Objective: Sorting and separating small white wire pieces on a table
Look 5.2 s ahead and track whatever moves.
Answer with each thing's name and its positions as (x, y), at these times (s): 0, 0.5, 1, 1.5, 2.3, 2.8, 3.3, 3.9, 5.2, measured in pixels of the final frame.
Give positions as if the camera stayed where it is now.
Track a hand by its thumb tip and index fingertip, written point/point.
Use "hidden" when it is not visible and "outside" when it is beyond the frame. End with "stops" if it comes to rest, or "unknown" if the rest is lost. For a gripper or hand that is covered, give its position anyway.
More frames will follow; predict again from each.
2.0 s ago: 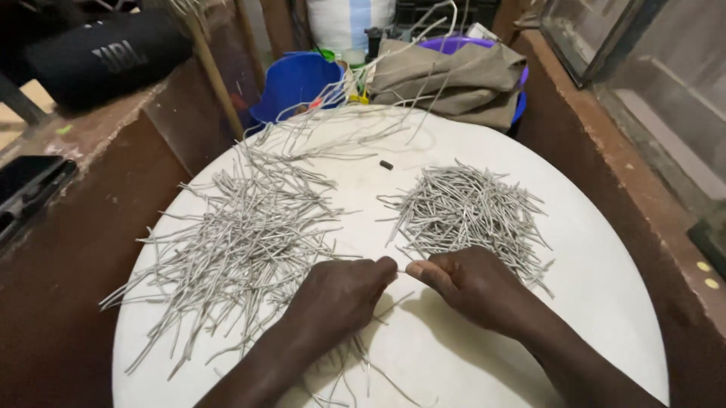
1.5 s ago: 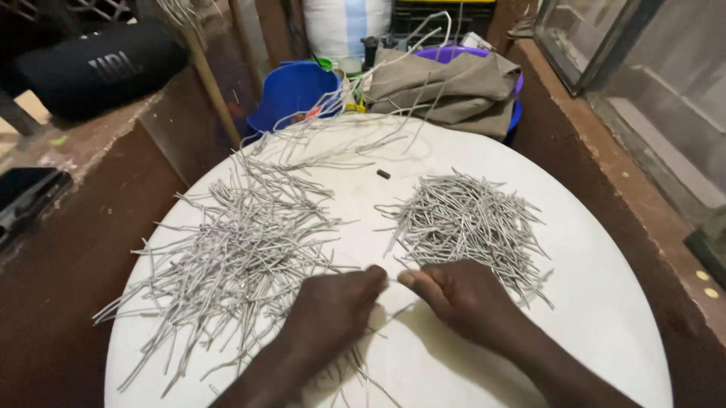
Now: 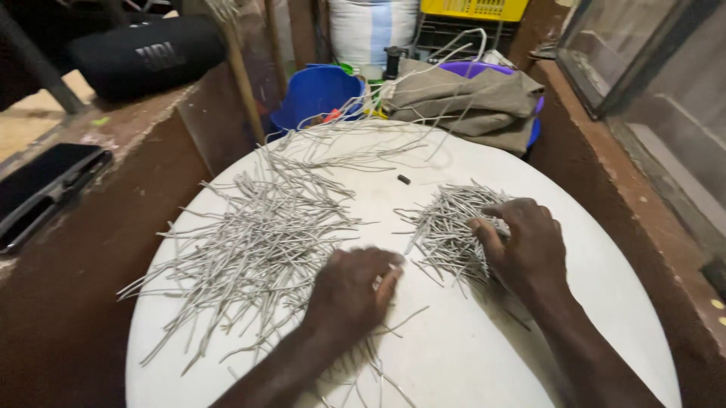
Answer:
thin white wire piece: hidden hidden (313, 245) (362, 253) (404, 278) (403, 270) (424, 300) (409, 291) (415, 297)
left hand: (398, 273)/(400, 262) (280, 248)/(269, 247) (306, 248)/(299, 249) (334, 253)/(331, 251) (381, 283)/(375, 290) (372, 274)/(384, 268) (396, 310)/(412, 295) (391, 281)/(406, 278) (398, 301)/(416, 284)
right hand: (474, 224)/(485, 212) (450, 254)/(449, 244) (433, 259)/(431, 242) (411, 271)/(397, 253) (431, 279)/(441, 295) (423, 275)/(417, 301) (440, 302)/(458, 324) (422, 298)/(437, 321) (427, 308)/(436, 326)

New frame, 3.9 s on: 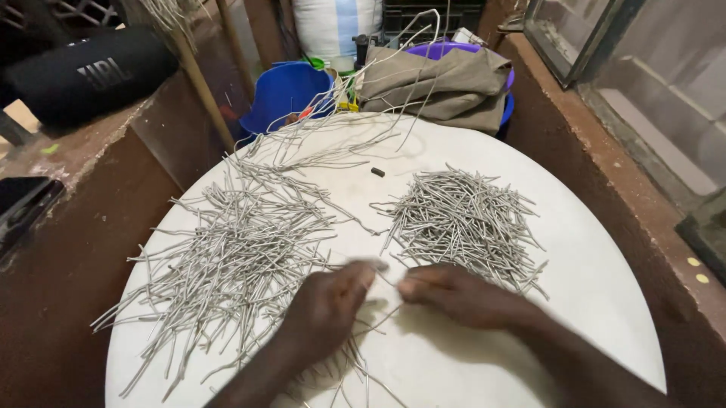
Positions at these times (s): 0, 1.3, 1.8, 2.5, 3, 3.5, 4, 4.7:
left hand: (368, 273)/(386, 268) (377, 292)/(394, 273) (370, 273)/(385, 266) (379, 307)/(388, 282) (368, 270)/(385, 256) (348, 274)/(353, 273) (365, 279)/(362, 285) (383, 283)/(388, 256)
right hand: (402, 287)/(420, 307) (408, 296)/(419, 313) (391, 296)/(405, 315) (409, 301)/(434, 315) (383, 289)/(383, 319) (425, 288)/(405, 278) (415, 287)/(396, 279) (414, 291)/(443, 306)

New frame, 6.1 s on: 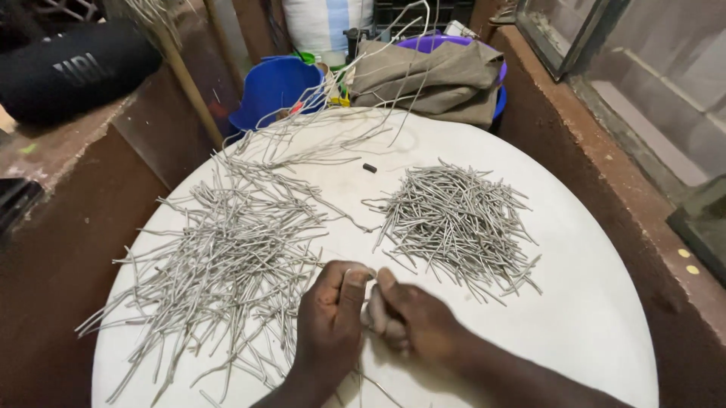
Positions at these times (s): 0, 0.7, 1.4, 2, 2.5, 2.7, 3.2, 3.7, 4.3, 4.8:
thin white wire piece: (374, 278) (366, 279) (373, 271) (386, 267) (382, 272) (383, 264) (388, 281) (392, 264) (394, 263) (384, 266)
left hand: (359, 274)/(370, 284) (344, 270)/(356, 269) (352, 274)/(357, 247) (366, 278)/(375, 260) (378, 286)/(381, 252) (366, 279)/(369, 245) (382, 288)/(384, 258) (370, 281)/(378, 251) (367, 283)/(375, 251) (375, 280)/(379, 247)
right hand: (383, 268)/(386, 327) (378, 282)/(380, 322) (397, 277)/(387, 285) (410, 245)/(394, 300) (375, 277)/(382, 306) (394, 255)/(399, 288) (375, 292)/(394, 320) (410, 250)/(410, 289) (418, 248)/(428, 294) (377, 269)/(389, 301)

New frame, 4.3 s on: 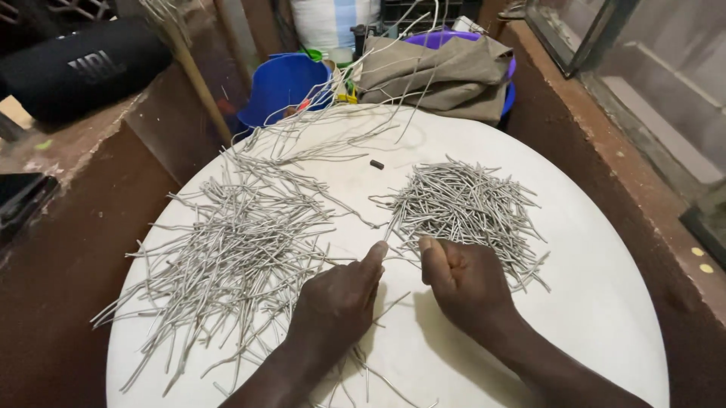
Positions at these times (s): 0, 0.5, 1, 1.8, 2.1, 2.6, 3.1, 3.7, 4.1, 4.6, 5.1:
thin white wire piece: (402, 257) (392, 260) (388, 262) (394, 253) (380, 260) (389, 269) (382, 260) (379, 256) (376, 250) (462, 196) hidden
left hand: (374, 277)/(383, 246) (383, 274)/(387, 241) (369, 270)/(373, 250) (368, 266)/(377, 244) (362, 257)/(371, 244) (384, 312)/(378, 327) (353, 250)/(379, 249) (375, 264)/(398, 238) (370, 261)/(381, 230) (373, 264)/(382, 255) (338, 224)/(336, 215)
right hand: (426, 242)/(436, 288) (385, 264)/(397, 295) (399, 249)/(403, 291) (414, 250)/(422, 286) (387, 286)/(395, 289) (407, 250)/(413, 282) (389, 264)/(384, 268) (369, 272)/(372, 292) (372, 267)/(370, 285) (463, 193)/(462, 194) (446, 201)/(438, 194)

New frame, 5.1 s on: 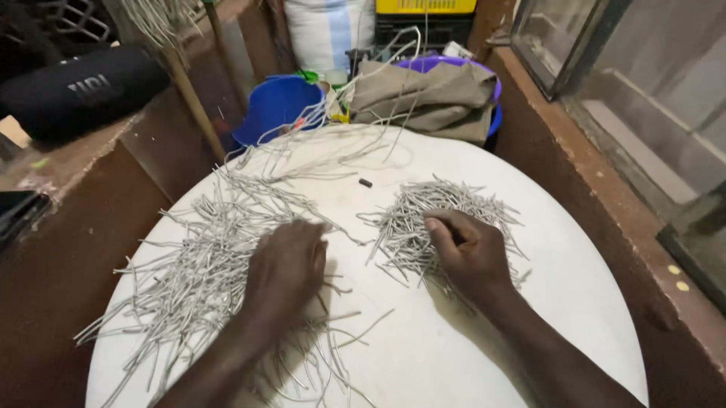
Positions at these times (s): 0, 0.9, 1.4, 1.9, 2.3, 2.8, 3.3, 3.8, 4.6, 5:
kinked white wire piece: (338, 228) (365, 268) (368, 278) (373, 269) (384, 283) (382, 268) (389, 284) (367, 264) (379, 267) (380, 279)
left hand: (326, 244)/(325, 235) (351, 274)/(364, 257) (355, 289)/(347, 292) (356, 270)/(361, 277) (368, 303)/(384, 283) (374, 289)/(372, 252) (371, 306)/(389, 275) (336, 272)/(348, 258) (352, 278)/(368, 255) (376, 284)/(370, 243)
right hand: (430, 222)/(423, 216) (378, 274)/(395, 291) (381, 282)/(379, 281) (376, 288)/(364, 286) (396, 293)/(386, 297) (384, 277)/(376, 295) (403, 288)/(384, 286) (390, 265)/(387, 298) (401, 272)/(397, 295) (390, 276)/(383, 301)

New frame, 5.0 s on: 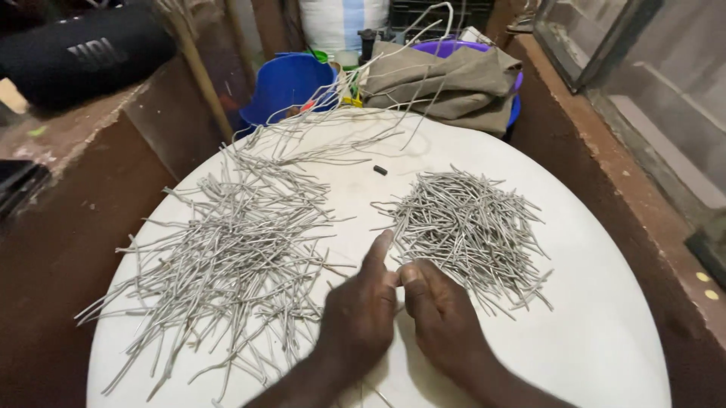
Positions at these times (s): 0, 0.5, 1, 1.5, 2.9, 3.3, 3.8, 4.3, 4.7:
kinked white wire piece: (397, 272) (398, 255) (392, 272) (392, 262) (398, 274) (391, 307) (395, 263) (453, 222) hidden
left hand: (396, 277)/(389, 234) (382, 278)/(392, 242) (364, 297)/(388, 263) (394, 288)/(378, 237) (365, 315)/(397, 287) (356, 321)/(362, 301) (388, 296)/(394, 262) (394, 295)/(395, 245) (422, 342)/(423, 297)
right hand: (410, 270)/(401, 295) (423, 261)/(416, 279) (424, 287)/(405, 289) (406, 278)/(393, 288) (424, 282)/(414, 280) (425, 312)/(409, 299) (405, 276)/(377, 266) (454, 219)/(446, 228) (452, 208)/(464, 189)

